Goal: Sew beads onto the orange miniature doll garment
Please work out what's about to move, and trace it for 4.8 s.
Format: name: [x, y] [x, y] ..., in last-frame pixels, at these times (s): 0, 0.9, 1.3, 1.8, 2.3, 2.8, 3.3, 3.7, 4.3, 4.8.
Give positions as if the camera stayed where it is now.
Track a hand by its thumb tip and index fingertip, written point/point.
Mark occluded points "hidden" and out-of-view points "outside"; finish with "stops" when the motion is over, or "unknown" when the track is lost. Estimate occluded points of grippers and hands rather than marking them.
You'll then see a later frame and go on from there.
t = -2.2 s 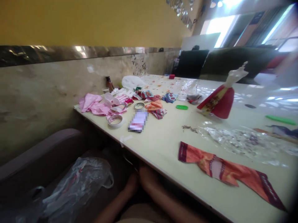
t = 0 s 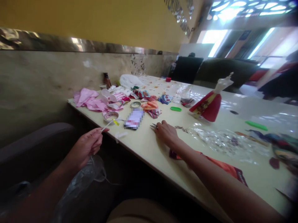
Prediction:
white charging cable with yellow tag: [93, 155] [95, 161] [99, 158] [102, 165] [103, 164] [104, 164] [106, 160] [105, 161] [102, 163] [108, 156]
left hand: [103, 132]/[107, 132] [116, 133]/[116, 141] [119, 131]/[119, 137] [119, 133]/[120, 138] [118, 132]/[119, 138] [118, 132]/[119, 137] [123, 129]/[122, 132] stops
right hand: [156, 130]/[158, 130] [140, 129]/[132, 118] [139, 129]/[125, 122] [136, 129]/[126, 121] stops

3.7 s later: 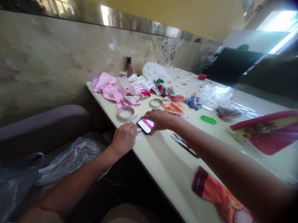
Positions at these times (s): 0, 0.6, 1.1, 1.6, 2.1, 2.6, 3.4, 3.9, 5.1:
smartphone: [148, 124] [148, 124] [148, 124] [148, 125] [149, 124] [155, 120] stops
white charging cable with yellow tag: [108, 170] [105, 171] [113, 163] [114, 161] [113, 163] [121, 159] stops
dark thread snips: [184, 145] [184, 145] [184, 145] [184, 145] [184, 145] [184, 145] [198, 136] outside outside
left hand: [137, 130]/[135, 132] [137, 131]/[135, 132] [138, 130]/[136, 131] [139, 130]/[137, 132] [140, 130]/[138, 129] [136, 120]/[133, 123] [213, 209]/[203, 209] outside/[276, 210] [236, 146]/[232, 145]
right hand: [150, 134]/[141, 120] [150, 134]/[141, 120] [150, 134]/[141, 119] [149, 135]/[141, 120] [150, 134]/[141, 119] [178, 137]/[180, 133] [195, 134]/[191, 133] outside outside

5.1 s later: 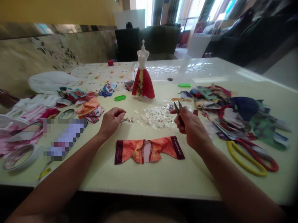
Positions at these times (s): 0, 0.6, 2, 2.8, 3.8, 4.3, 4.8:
dark thread snips: [179, 114] [181, 111] [166, 123] [174, 116] [184, 111] stops
left hand: [125, 113]/[126, 113] [150, 116]/[154, 114] [155, 123]/[156, 124] [156, 123]/[156, 125] [152, 120]/[152, 121] [156, 110]/[157, 111] [166, 110]/[166, 111]
right hand: [180, 108]/[173, 115] [174, 114]/[176, 119] [164, 125]/[168, 131] [170, 119]/[176, 125] [181, 116]/[179, 120] [181, 117]/[179, 121] [181, 116]/[178, 119]

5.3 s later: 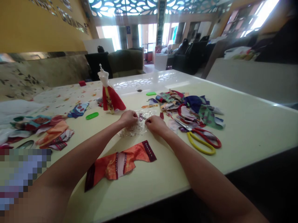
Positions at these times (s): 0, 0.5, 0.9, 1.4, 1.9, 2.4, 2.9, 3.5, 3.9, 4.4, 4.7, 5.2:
dark thread snips: [147, 120] [146, 122] [145, 122] [144, 122] [144, 122] [144, 122] [144, 122] [144, 123] [147, 120] [149, 115] [155, 117] [157, 118]
small silvery bead piece: hidden hidden hidden hidden hidden hidden hidden [130, 116] [121, 119] [112, 134] [108, 135] [111, 138]
left hand: [139, 119]/[136, 119] [139, 120]/[137, 119] [140, 119]/[138, 118] [139, 120]/[137, 119] [138, 119]/[137, 117] [136, 118]/[136, 117] [139, 120]/[138, 119] [133, 117]/[131, 117] [122, 116]/[120, 117] [112, 132]/[111, 133] [106, 132]/[105, 133] [110, 139]/[110, 140]
right hand: [144, 122]/[147, 124] [143, 123]/[142, 122] [142, 125]/[144, 123] [142, 126]/[144, 125] [142, 127]/[144, 125] [142, 126]/[144, 124] [143, 127]/[144, 125] [142, 126]/[144, 124] [145, 122]/[145, 122] [144, 118]/[144, 121] [147, 115]/[147, 117] [152, 114]/[150, 115]

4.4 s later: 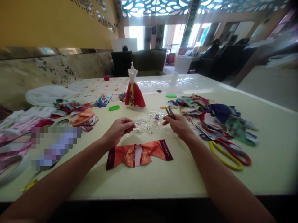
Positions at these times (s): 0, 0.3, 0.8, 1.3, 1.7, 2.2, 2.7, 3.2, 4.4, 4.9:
dark thread snips: [171, 115] [176, 118] [178, 119] [171, 115] [151, 127] [152, 128] [148, 133] [152, 128] [148, 131] [148, 131]
small silvery bead piece: [135, 126] [131, 126] [132, 130] [128, 124] [138, 132] [140, 135] [143, 137] [141, 136] [142, 137] [139, 136]
left hand: [136, 124]/[133, 124] [130, 123]/[128, 124] [132, 130]/[131, 131] [127, 121]/[125, 122] [137, 131]/[134, 132] [137, 129]/[138, 134] [141, 135]/[142, 137] [140, 136]/[139, 135] [141, 138]/[142, 139] [140, 136]/[139, 137]
right hand: [165, 117]/[164, 120] [169, 114]/[168, 117] [173, 115]/[171, 115] [162, 116]/[164, 118] [142, 132]/[143, 132] [143, 134]/[146, 136] [141, 140]/[142, 140] [145, 133]/[145, 133] [144, 137]/[145, 140] [144, 137]/[145, 139]

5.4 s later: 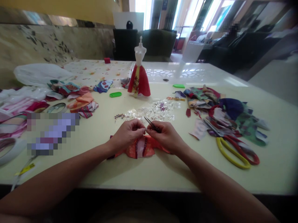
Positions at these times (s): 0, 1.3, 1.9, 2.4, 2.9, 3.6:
dark thread snips: [153, 126] [156, 123] [157, 121] [154, 124] [158, 122] [158, 122]
right hand: [148, 130]/[152, 135] [147, 130]/[150, 133] [149, 126]/[150, 129] [148, 130]/[149, 133] [148, 128]/[151, 130] [148, 129]/[151, 130]

